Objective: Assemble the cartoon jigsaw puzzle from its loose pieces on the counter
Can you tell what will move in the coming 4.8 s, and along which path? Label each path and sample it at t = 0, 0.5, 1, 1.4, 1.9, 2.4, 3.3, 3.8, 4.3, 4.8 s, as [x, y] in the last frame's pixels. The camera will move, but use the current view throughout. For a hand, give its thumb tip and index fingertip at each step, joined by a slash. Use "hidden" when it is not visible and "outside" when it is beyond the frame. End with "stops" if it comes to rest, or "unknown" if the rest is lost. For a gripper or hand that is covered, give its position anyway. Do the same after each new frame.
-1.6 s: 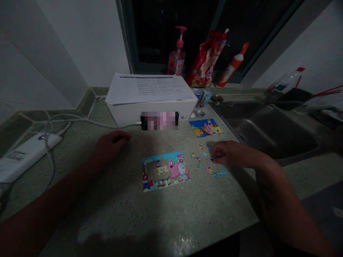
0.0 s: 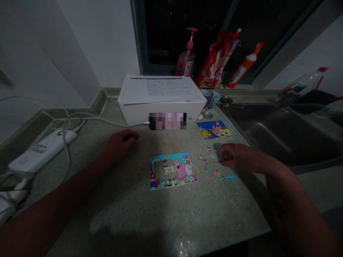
purple and blue jigsaw piece: [220, 160] [219, 160] [219, 161] [218, 159] [207, 154] [169, 160] [169, 161] [170, 160] [169, 162] [169, 163]
right hand: [222, 164]/[222, 161] [220, 162]/[223, 162] [219, 166]/[220, 162] [218, 163]/[221, 161] [205, 157]/[208, 155] [170, 161]/[169, 160] [170, 162]/[168, 162] [174, 158]/[170, 159] [172, 165]/[170, 162] [172, 164]/[169, 162]

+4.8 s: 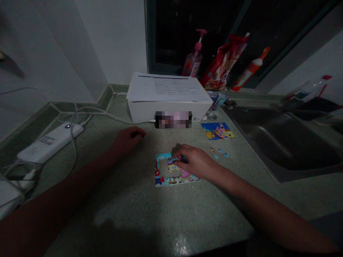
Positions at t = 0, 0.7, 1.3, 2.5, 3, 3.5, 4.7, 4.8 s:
right hand: [176, 163]/[173, 160] [176, 161]/[172, 161] [176, 161]/[174, 162] [222, 136]/[221, 139] [218, 147]/[217, 149] [214, 172]/[212, 172] [213, 169]/[212, 167] [213, 169]/[212, 167]

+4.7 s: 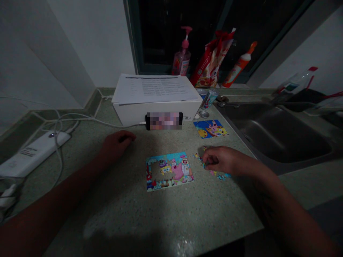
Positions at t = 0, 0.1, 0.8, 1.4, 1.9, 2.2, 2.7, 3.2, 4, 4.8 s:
turquoise and yellow jigsaw piece: [204, 166] [204, 166] [204, 166] [204, 166] [205, 166] [205, 165] [205, 166] [205, 164] [204, 165] [195, 162]
right hand: [207, 168]/[205, 166] [207, 168]/[206, 166] [207, 168]/[206, 166] [207, 168]/[206, 166] [207, 168]/[207, 165] [207, 167]/[207, 165] [207, 167]/[208, 165] [210, 166]/[208, 165] [207, 168]/[207, 165] [196, 165]/[197, 163]

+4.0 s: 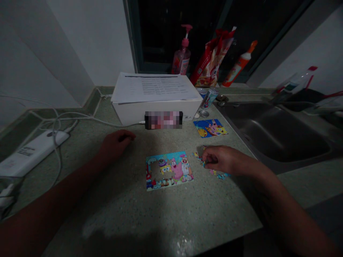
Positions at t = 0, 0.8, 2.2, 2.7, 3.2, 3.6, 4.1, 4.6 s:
turquoise and yellow jigsaw piece: [204, 164] [194, 161] [170, 161] [170, 161] [169, 161] [170, 160] [181, 151] [184, 147]
right hand: [207, 167]/[206, 165] [196, 164]/[197, 162] [172, 160]/[169, 161] [173, 160]/[169, 162] [173, 160]/[169, 162] [174, 159]/[171, 160] [183, 151]/[182, 151] [187, 146]/[185, 146]

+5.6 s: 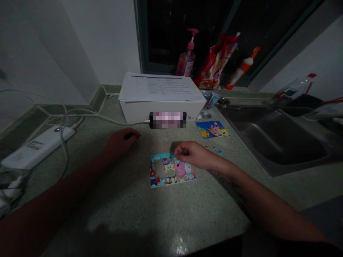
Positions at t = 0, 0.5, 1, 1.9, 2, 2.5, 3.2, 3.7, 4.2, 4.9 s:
right hand: [177, 158]/[175, 159] [176, 158]/[173, 160] [176, 158]/[174, 159] [177, 156]/[174, 153] [177, 155]/[176, 154] [174, 157]/[170, 158] [175, 156]/[171, 157] [175, 156]/[172, 157] [176, 156]/[173, 157] [176, 154]/[174, 151]

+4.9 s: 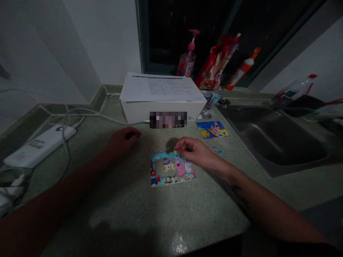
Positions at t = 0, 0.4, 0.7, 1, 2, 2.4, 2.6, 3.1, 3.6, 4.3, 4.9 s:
turquoise and yellow jigsaw piece: [175, 152] [193, 140] [195, 147] [180, 154] [171, 163] [176, 160] [173, 161] [168, 167] [164, 169] stops
left hand: [137, 136]/[140, 136] [138, 137]/[141, 137] [138, 137]/[140, 137] [142, 139]/[144, 138] [168, 164]/[170, 163] [160, 168]/[161, 168] [160, 169]/[161, 171] [160, 170]/[161, 173] [153, 154]/[156, 155] [138, 135]/[140, 137] [138, 135]/[140, 136]
right hand: [177, 154]/[174, 151] [196, 143]/[193, 139] [197, 148]/[197, 145] [182, 154]/[182, 153] [171, 162]/[173, 160] [180, 157]/[175, 157] [178, 159]/[173, 159] [175, 165]/[169, 165] [170, 171]/[164, 170] [168, 176]/[160, 170] [206, 137]/[200, 130]

